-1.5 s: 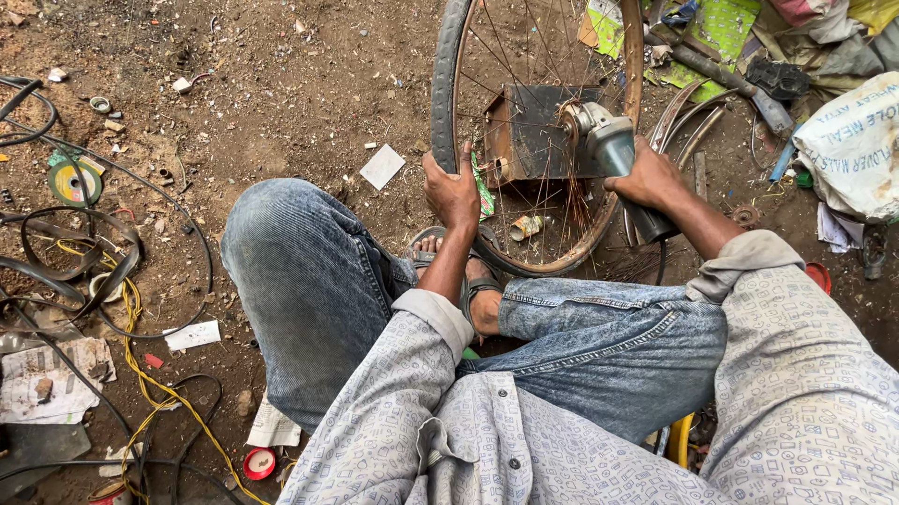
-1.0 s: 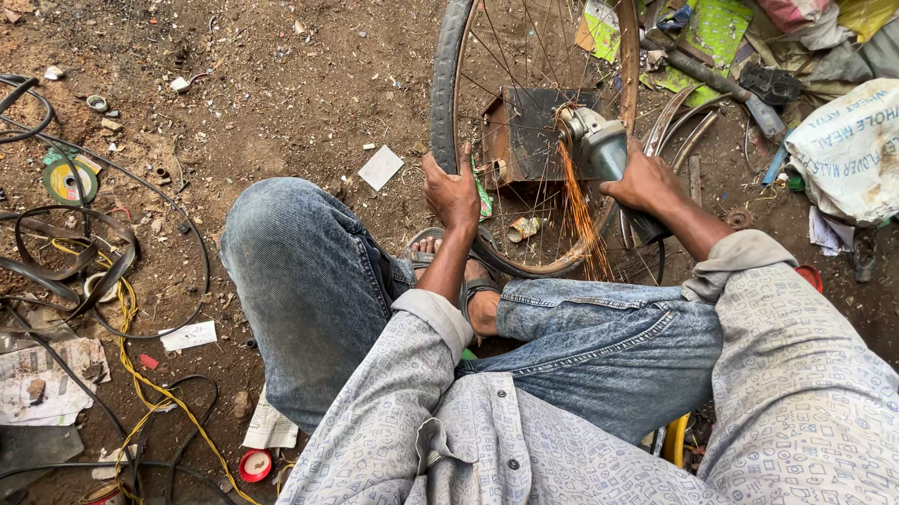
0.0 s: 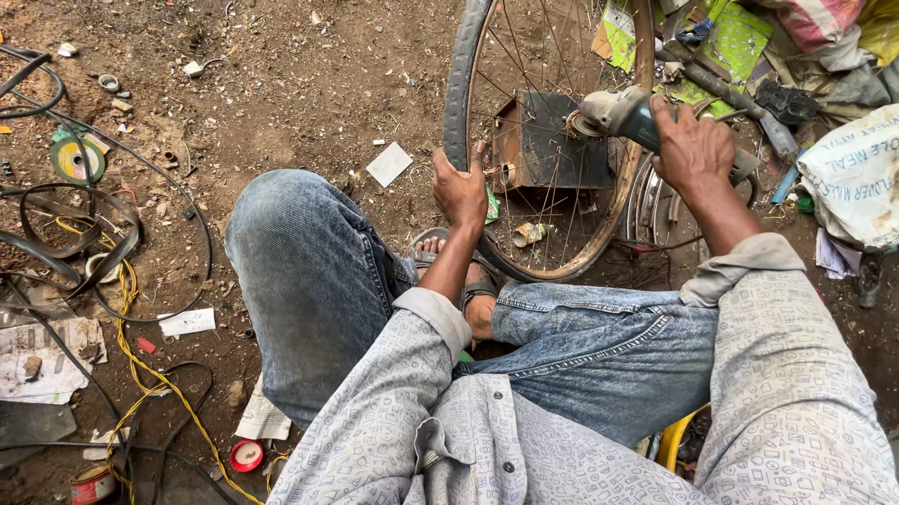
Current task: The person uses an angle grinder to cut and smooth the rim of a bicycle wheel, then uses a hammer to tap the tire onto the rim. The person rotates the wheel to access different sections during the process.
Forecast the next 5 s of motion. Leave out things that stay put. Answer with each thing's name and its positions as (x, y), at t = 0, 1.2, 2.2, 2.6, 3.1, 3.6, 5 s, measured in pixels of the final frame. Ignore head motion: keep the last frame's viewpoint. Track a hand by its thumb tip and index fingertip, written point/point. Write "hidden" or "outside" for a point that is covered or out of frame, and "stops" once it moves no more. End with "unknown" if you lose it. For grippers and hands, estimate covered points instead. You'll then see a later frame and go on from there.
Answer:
angle grinder: (646, 123) (672, 149) (625, 174) (612, 174) (681, 169) (777, 212) (665, 335)
rusty bicycle wheel with tire: (549, 126) (550, 133) (552, 138) (551, 137) (556, 134) (560, 118) (690, 161)
left hand: (479, 146)/(449, 150) (479, 145)/(454, 156) (480, 146)/(448, 151) (479, 148)/(445, 150) (474, 143)/(450, 154) (451, 127)/(421, 136) (594, 340)/(641, 346)
right hand: (659, 162)/(660, 99) (660, 177)/(688, 132) (614, 193)/(634, 167) (607, 198)/(627, 171) (666, 185)/(683, 157) (764, 216)/(773, 201) (638, 334)/(617, 320)

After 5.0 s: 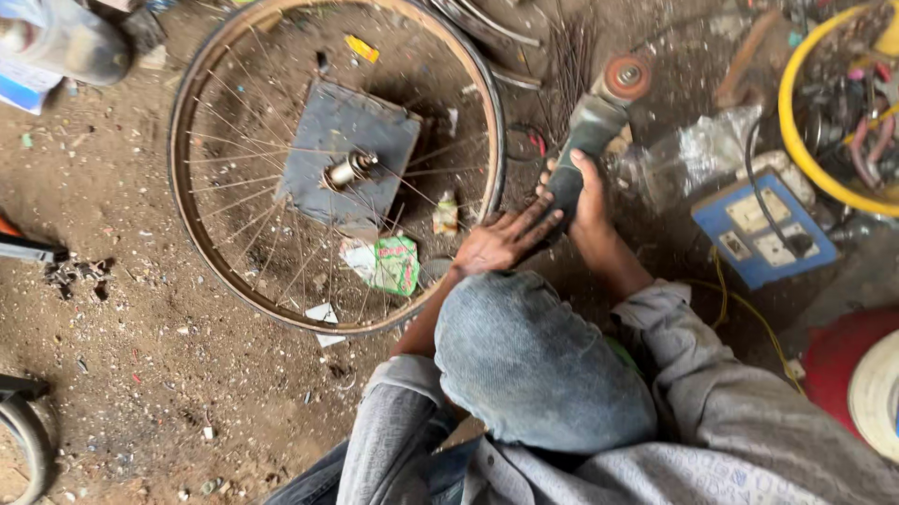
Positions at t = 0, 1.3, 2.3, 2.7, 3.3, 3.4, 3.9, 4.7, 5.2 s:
angle grinder: (590, 140) (639, 183) hidden hidden hidden hidden hidden hidden hidden
metal wheel hub: (348, 170) (348, 170) (348, 170) (348, 170) (383, 118) (383, 98) (556, 19) (476, 45) (436, 141)
left hand: (535, 254)/(562, 214) (221, 391)/(196, 374) (255, 364)/(232, 351) (243, 369)/(220, 354) (243, 364)/(229, 354) (240, 369)/(224, 357) (226, 380)/(214, 370) (301, 285)/(279, 240) (339, 246)/(331, 232)
right hand: (582, 157)/(557, 168) (617, 202)/(641, 190) (589, 167)/(603, 143) (410, 149)/(398, 121) (388, 133)/(390, 113) (389, 120)/(394, 95) (560, 18)/(555, 8) (491, 48)/(465, 29) (443, 135)/(423, 138)

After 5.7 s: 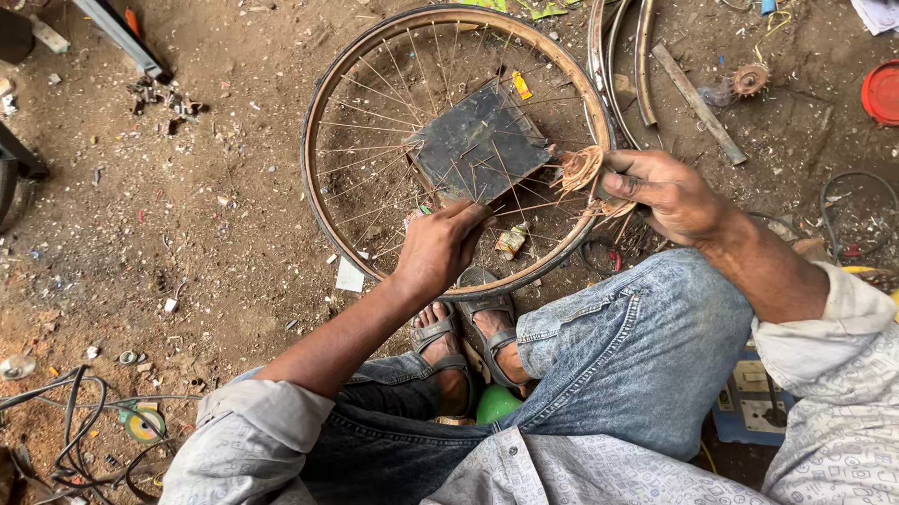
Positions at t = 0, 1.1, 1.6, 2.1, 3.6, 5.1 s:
rusty bicycle wheel with tire: (459, 150) (459, 150) (459, 150) (478, 170) (496, 153) (442, 103)
left hand: (485, 222)/(487, 218) (238, 274)/(215, 246) (289, 256)/(268, 227) (344, 239)/(323, 239) (336, 217)/(339, 236) (200, 57)/(169, 48)
right hand: (609, 178)/(575, 170) (859, 109)/(856, 107) (721, 257)/(742, 239) (634, 245)/(645, 228) (627, 217)/(631, 218) (550, 210)/(539, 203)

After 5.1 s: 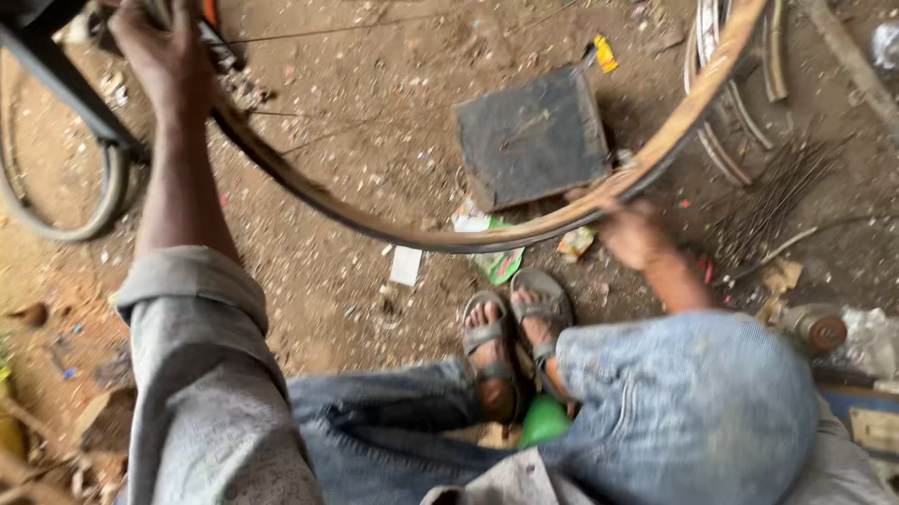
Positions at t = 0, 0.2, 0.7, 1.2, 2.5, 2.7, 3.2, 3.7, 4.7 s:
angle grinder: (806, 331) (806, 331) (806, 331) (806, 331) (794, 178) (780, 159) (779, 163) (721, 205) (752, 193)
rusty bicycle wheel with tire: (471, 70) (439, 65) (497, 82) (487, 98) (487, 98) (487, 98) (487, 98) (509, 119) (524, 139)
left hand: (181, 14)/(144, 4) outside (316, 45)/(301, 17) (423, 224)/(398, 221) (636, 294)/(640, 260) (659, 320)/(673, 278) (683, 313)/(683, 254) (517, 252)/(482, 221) (536, 249)/(499, 242)
right hand: (602, 203)/(588, 189) (557, 211)/(547, 200) (547, 198)/(548, 191) (602, 259)/(613, 242) (756, 293)/(769, 251) (737, 263)/(745, 220) (727, 237)/(743, 201) (700, 276)/(735, 225) (704, 274)/(732, 221)

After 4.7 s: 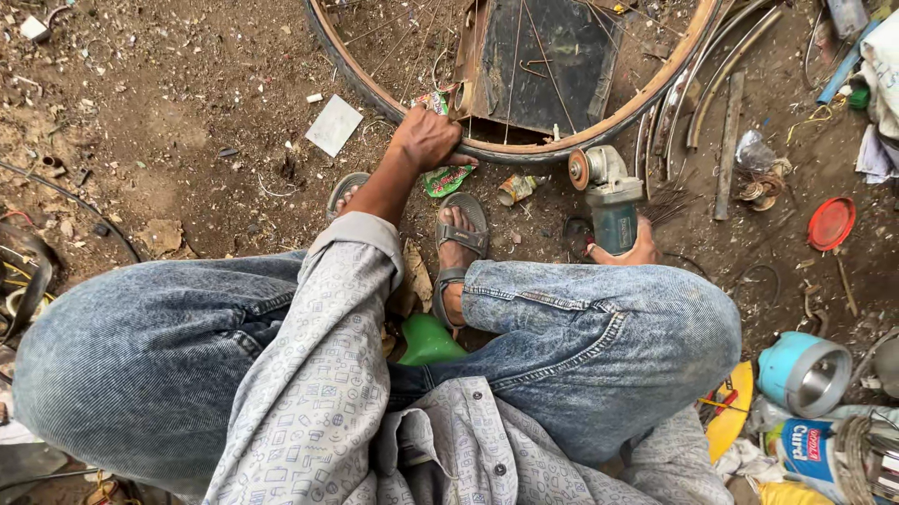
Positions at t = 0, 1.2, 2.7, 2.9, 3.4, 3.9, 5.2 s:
angle grinder: (611, 201) (634, 187) (618, 193) (618, 192) (615, 192) (613, 190) (607, 188)
rusty bicycle wheel with tire: (513, 49) (539, 63) (530, 78) (530, 78) (531, 83) (528, 90) (528, 95)
left hand: (472, 170)/(432, 144) (467, 144)/(442, 146) (474, 164)/(436, 140) stops
right hand: (593, 249)/(628, 217) (607, 239)/(662, 186) (595, 243)/(632, 217) stops

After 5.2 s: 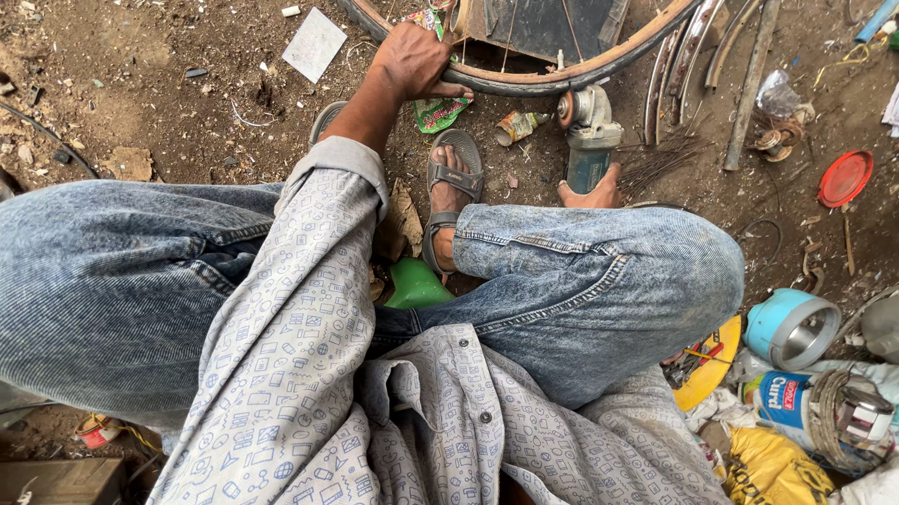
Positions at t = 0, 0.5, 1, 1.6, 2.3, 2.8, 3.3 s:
angle grinder: (589, 140) (587, 145) (579, 143) (634, 125) (629, 110) (623, 107) (621, 104)
rusty bicycle wheel with tire: (517, 22) (521, 28) (521, 24) (532, 16) (547, 9) stops
left hand: (461, 100)/(417, 64) (463, 103)/(422, 58) (464, 105)/(415, 75) (448, 90)/(428, 67) (447, 67)/(429, 76) (451, 70)/(433, 74) (454, 83)/(438, 72)
right hand: (562, 190)/(616, 167) (560, 188)/(611, 165) (554, 186)/(591, 167) (604, 178)/(663, 126) (612, 172)/(670, 103) (611, 168)/(665, 96) (609, 165)/(660, 94)

